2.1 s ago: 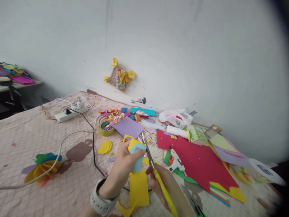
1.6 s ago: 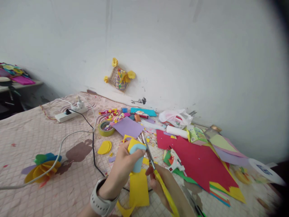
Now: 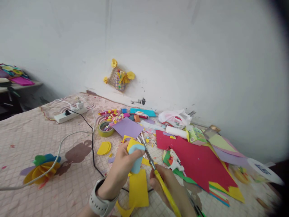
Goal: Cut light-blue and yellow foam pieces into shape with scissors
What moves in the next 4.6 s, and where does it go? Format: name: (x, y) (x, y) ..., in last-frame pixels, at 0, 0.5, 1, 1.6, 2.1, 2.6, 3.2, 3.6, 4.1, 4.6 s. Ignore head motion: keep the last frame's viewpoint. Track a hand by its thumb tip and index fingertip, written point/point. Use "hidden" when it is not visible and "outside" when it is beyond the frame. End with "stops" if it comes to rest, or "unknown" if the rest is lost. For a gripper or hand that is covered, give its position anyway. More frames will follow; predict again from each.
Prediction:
scissors with yellow and red handles: (155, 171) (184, 166) (179, 168) (160, 172) (158, 171) (156, 170) (158, 170) stops
stacked light-blue and yellow foam pieces: (136, 152) (147, 163) (153, 167) (132, 143) (131, 141) (138, 145) (140, 146) stops
left hand: (144, 151)/(141, 151) (157, 165)/(152, 167) (161, 174)/(156, 177) (139, 145)/(139, 146) (137, 143)/(138, 144) (145, 146)/(144, 149) (147, 149)/(146, 151) (146, 151)/(145, 153) (146, 150)/(145, 153) (147, 150)/(146, 151)
right hand: (147, 179)/(152, 181) (169, 173)/(168, 164) (160, 171)/(164, 166) (151, 176)/(150, 169) unknown

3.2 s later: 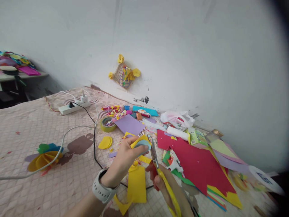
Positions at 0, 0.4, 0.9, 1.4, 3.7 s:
scissors with yellow and red handles: (158, 169) (157, 170) (158, 170) (158, 170) (177, 162)
stacked light-blue and yellow foam pieces: (142, 143) (142, 145) (142, 144) (142, 145) (155, 157)
left hand: (149, 147)/(148, 149) (148, 149)/(147, 151) (148, 149)/(147, 152) (148, 149)/(148, 149) (162, 167)/(164, 164)
right hand: (154, 176)/(148, 173) (152, 175)/(149, 174) (154, 175)/(150, 174) (153, 177)/(150, 175) (163, 160)/(166, 157)

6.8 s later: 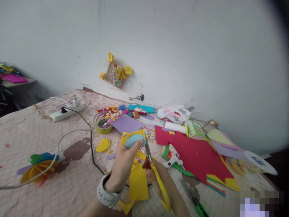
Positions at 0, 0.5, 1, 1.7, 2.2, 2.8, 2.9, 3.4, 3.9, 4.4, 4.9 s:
right hand: (146, 169)/(143, 169) (145, 168)/(143, 169) (146, 169)/(146, 170) (146, 170)/(145, 170) (147, 170)/(146, 172) (146, 169)/(147, 173) stops

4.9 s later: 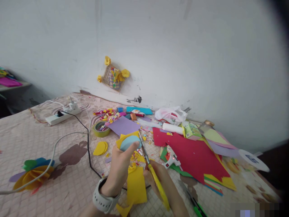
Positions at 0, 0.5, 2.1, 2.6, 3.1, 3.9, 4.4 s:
scissors with yellow and red handles: (150, 166) (153, 167) (156, 166) (156, 166) (156, 166) (157, 167) (176, 169)
stacked light-blue and yellow foam pieces: (129, 142) (129, 142) (135, 146) stops
left hand: (138, 142)/(136, 141) (139, 142)/(137, 141) (143, 148)/(142, 145) stops
right hand: (140, 173)/(145, 176) (144, 171)/(148, 175) (149, 172)/(150, 171) (149, 172)/(152, 174) unknown

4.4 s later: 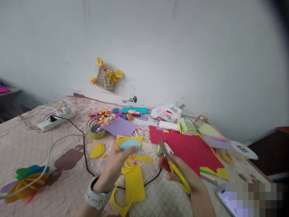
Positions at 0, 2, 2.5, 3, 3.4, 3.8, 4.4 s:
scissors with yellow and red handles: (171, 165) hidden hidden (148, 165) stops
stacked light-blue and yellow foam pieces: (130, 145) (124, 141) (128, 143) stops
left hand: (138, 147)/(137, 145) (132, 141)/(132, 142) (137, 145)/(136, 145) stops

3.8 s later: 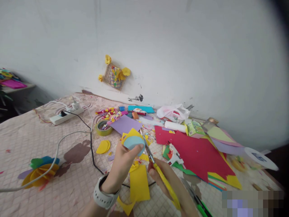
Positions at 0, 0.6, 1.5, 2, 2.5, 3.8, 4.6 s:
scissors with yellow and red handles: (155, 166) (156, 166) (157, 166) (157, 166) (157, 167) (181, 161) (172, 161)
stacked light-blue and yellow foam pieces: (134, 142) (134, 142) (134, 143) (133, 142) (132, 143) (134, 144) (147, 154)
left hand: (143, 144)/(142, 145) (143, 145)/(142, 144) (144, 145)/(141, 144) (143, 146)/(140, 145) (141, 146)/(140, 144) (141, 150)/(141, 152) (153, 156)/(152, 161)
right hand: (150, 169)/(148, 172) (150, 170)/(148, 174) (150, 171)/(151, 174) (148, 171)/(155, 176) (148, 173)/(156, 176) (176, 162)/(170, 164) (157, 164)/(158, 161)

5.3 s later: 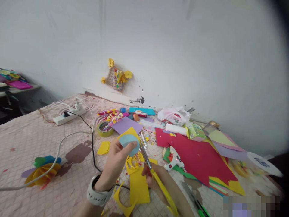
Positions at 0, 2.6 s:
scissors with yellow and red handles: (152, 171) (160, 174)
stacked light-blue and yellow foam pieces: (130, 142) (137, 151)
left hand: (137, 141)/(137, 144) (144, 153)/(142, 155)
right hand: (145, 179)/(145, 179) (152, 181)/(155, 185)

